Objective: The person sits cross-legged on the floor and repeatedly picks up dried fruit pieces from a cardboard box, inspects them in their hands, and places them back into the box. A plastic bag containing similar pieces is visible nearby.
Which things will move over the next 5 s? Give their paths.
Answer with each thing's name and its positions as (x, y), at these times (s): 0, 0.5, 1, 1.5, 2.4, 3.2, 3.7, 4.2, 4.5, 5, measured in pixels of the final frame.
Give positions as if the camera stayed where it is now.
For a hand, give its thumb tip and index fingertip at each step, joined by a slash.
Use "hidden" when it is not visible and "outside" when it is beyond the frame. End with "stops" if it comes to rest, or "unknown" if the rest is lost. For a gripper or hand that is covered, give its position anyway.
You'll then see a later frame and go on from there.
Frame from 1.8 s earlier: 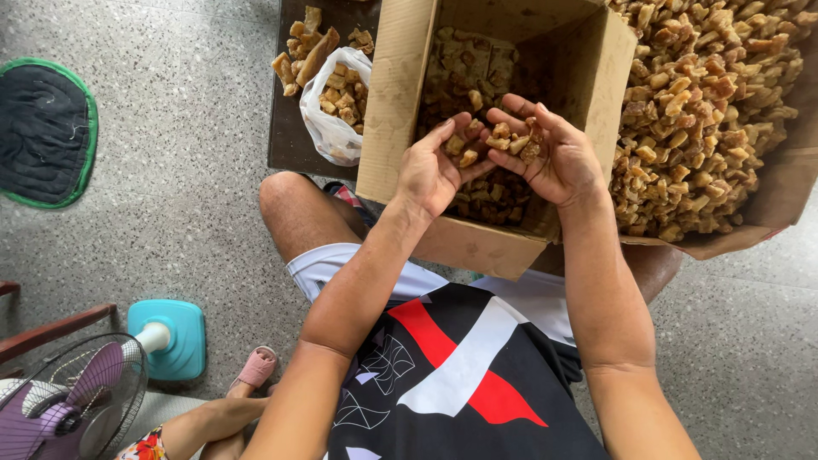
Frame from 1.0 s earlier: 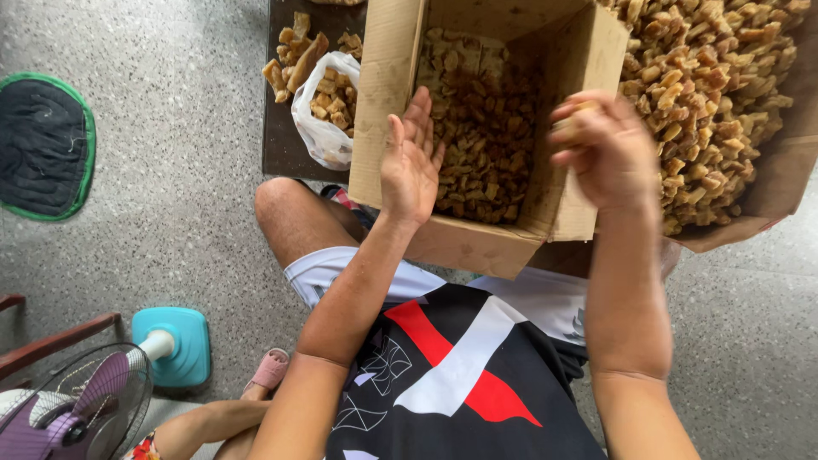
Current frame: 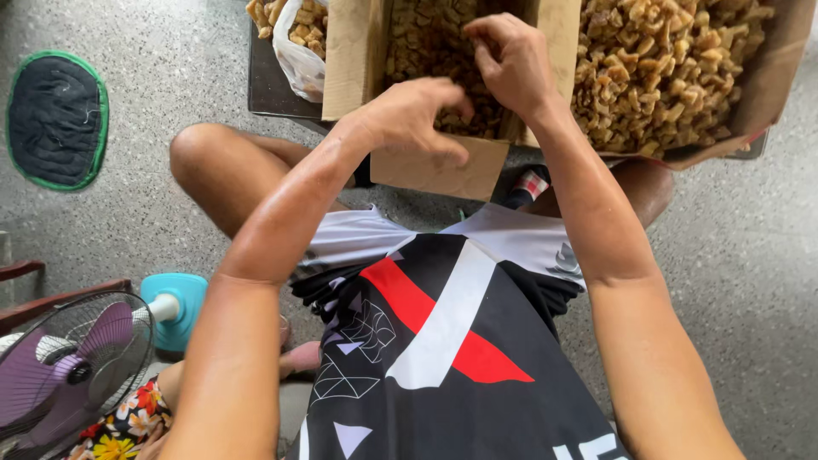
small open cardboard box: (450, 64) (452, 28) (462, 17) (460, 16) outside outside stops
left hand: (455, 140)/(455, 109) (444, 150)/(429, 143) (434, 157)/(423, 147) (439, 157)/(426, 150) (435, 149)/(424, 147) (424, 48)/(426, 49) (408, 23)/(416, 18) (395, 1)/outside stops
right hand: (479, 37)/(472, 24) (484, 30)/(473, 14) (421, 27)/outside (446, 98)/(414, 59) (431, 91)/(411, 71) outside outside outside (434, 126)/(406, 127) (445, 65)/(435, 40)

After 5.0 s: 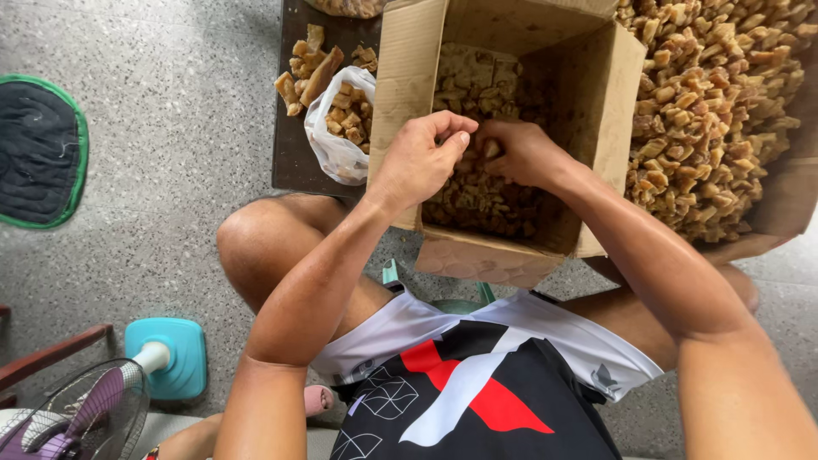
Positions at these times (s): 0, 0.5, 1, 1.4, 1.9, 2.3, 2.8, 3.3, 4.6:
handful of dried fruit pieces: (489, 149) (513, 154) (520, 154) (652, 119) hidden hidden hidden hidden hidden
handful of dried fruit pieces: hidden hidden hidden hidden hidden hidden (497, 168) (510, 118) hidden
left hand: (466, 137)/(473, 129) (468, 135)/(487, 128) (497, 153)/(494, 119) (470, 124)/(477, 107) (469, 125)/(478, 111) (473, 134)/(483, 121) (466, 141)/(488, 138) (455, 129)/(465, 105) (447, 119)/(466, 108)
right hand: (488, 170)/(478, 143) (550, 149)/(500, 121) (564, 124)/(519, 127) (653, 127)/(648, 110) (520, 170)/(513, 138) (479, 176)/(474, 167) (524, 169)/(490, 137) (515, 99)/(503, 86) (550, 149)/(505, 134)

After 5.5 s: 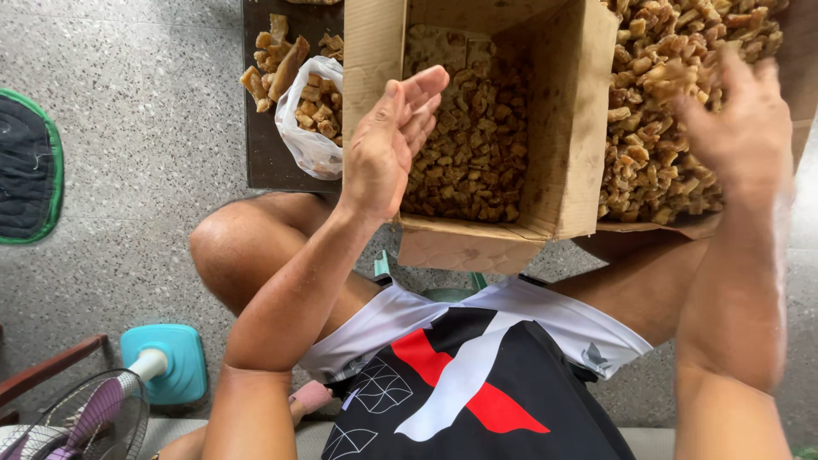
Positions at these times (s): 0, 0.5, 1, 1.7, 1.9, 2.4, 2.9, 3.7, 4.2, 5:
handful of dried fruit pieces: hidden hidden hidden (481, 170) (485, 173) (460, 173) (446, 174) (453, 176) (447, 178) (444, 175)
handful of dried fruit pieces: hidden hidden hidden hidden hidden hidden hidden (513, 161) (503, 159) (478, 173)
left hand: (388, 89)/(434, 73) (413, 102)/(444, 95) (426, 104)/(451, 99) (445, 128)/(472, 131) (446, 128)/(460, 136) (435, 125)/(476, 131) (445, 138)/(454, 143) (441, 147)/(459, 135) (452, 146)/(459, 132) (458, 126)/(468, 112)
right hand: (668, 93)/(667, 64) (485, 197)/(458, 199) (493, 190)/(452, 170) (508, 166)/(470, 138) (514, 171)/(473, 132) (504, 183)/(472, 161) (461, 156)/(467, 129) (549, 136)/(500, 109) (560, 114)/(497, 108) (524, 137)/(474, 129)

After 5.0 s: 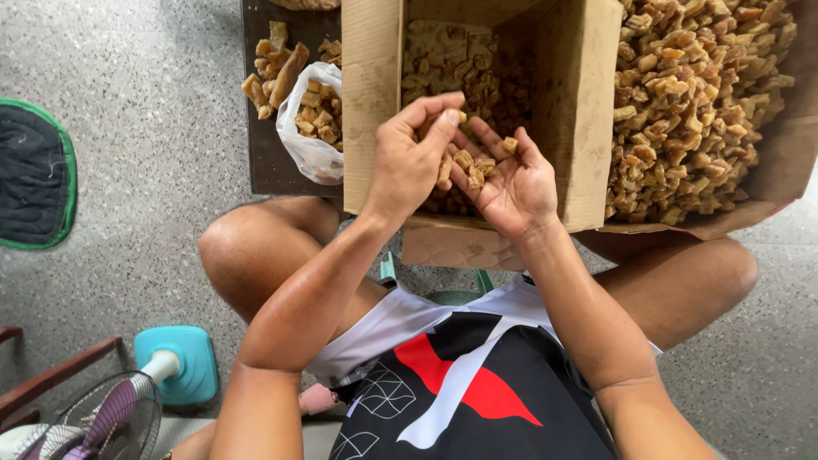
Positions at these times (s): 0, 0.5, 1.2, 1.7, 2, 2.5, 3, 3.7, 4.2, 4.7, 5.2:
handful of dried fruit pieces: (479, 165) (492, 184) hidden hidden hidden hidden hidden hidden hidden hidden hidden
handful of dried fruit pieces: hidden hidden hidden hidden (463, 142) (490, 144) (484, 149) hidden hidden hidden hidden
left hand: (458, 117)/(468, 103) (492, 153)/(503, 125) (395, 94)/(418, 75) (391, 88)/(419, 73) (420, 97)/(445, 91) (439, 118)/(461, 114) (455, 126)/(464, 95) (420, 96)/(439, 72) (425, 100)/(441, 82) (434, 101)/(448, 85) (448, 123)/(463, 113)
right hand: (524, 128)/(475, 121) (499, 139)/(478, 142) (533, 124)/(527, 85) (443, 165)/(441, 115) (459, 162)/(449, 134) (518, 120)/(483, 110) (504, 120)/(485, 110) (675, 65)/(703, 27) (499, 163)/(464, 165) (487, 172)/(466, 147) (541, 98)/(499, 88)

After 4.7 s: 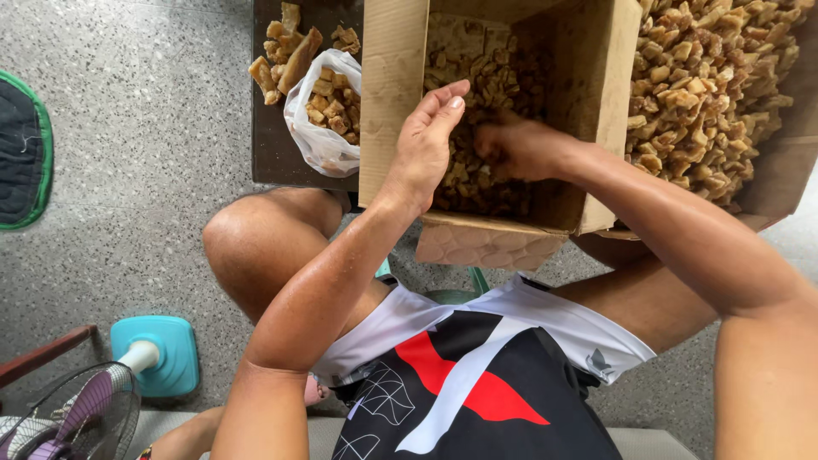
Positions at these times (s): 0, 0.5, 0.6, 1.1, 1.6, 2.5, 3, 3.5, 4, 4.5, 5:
handful of dried fruit pieces: hidden (533, 136) (535, 134) (541, 135) (535, 137) (537, 130) (541, 132) (535, 128) (517, 155) (733, 69) hidden
left hand: (459, 98)/(472, 83) (472, 121)/(485, 112) (477, 126)/(486, 115) (473, 126)/(480, 120) (481, 132)/(470, 103) (457, 123)/(480, 107) (456, 116)/(481, 107) (459, 122)/(478, 106) (490, 145)/(515, 111) (451, 108)/(465, 86) (443, 99)/(461, 82)
right hand: (500, 172)/(480, 146) (565, 101)/(521, 89) (565, 98)/(522, 93) (570, 94)/(521, 91) (565, 99)/(519, 91) (567, 99)/(534, 84) (575, 99)/(536, 87) (577, 96)/(526, 85) (527, 120)/(508, 113) (753, 43)/(771, 19) (458, 190)/(434, 193)

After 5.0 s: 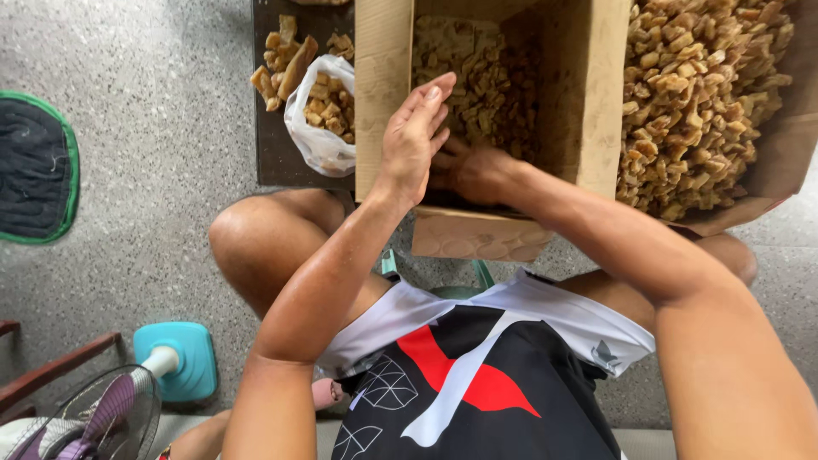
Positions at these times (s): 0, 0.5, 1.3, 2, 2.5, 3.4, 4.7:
handful of dried fruit pieces: hidden hidden hidden (482, 125) (485, 122) (502, 107) hidden
left hand: (433, 93)/(451, 77) (443, 94)/(461, 81) (457, 110)/(448, 89) (447, 119)/(463, 110) (441, 105)/(463, 98) (422, 100)/(452, 85) (410, 100)/(437, 82)
right hand: (456, 185)/(432, 190) (457, 126)/(453, 91) (488, 157)/(475, 121) (509, 93)/(475, 104) (515, 87)/(478, 97) (501, 109)/(498, 97) (482, 160)/(487, 164)

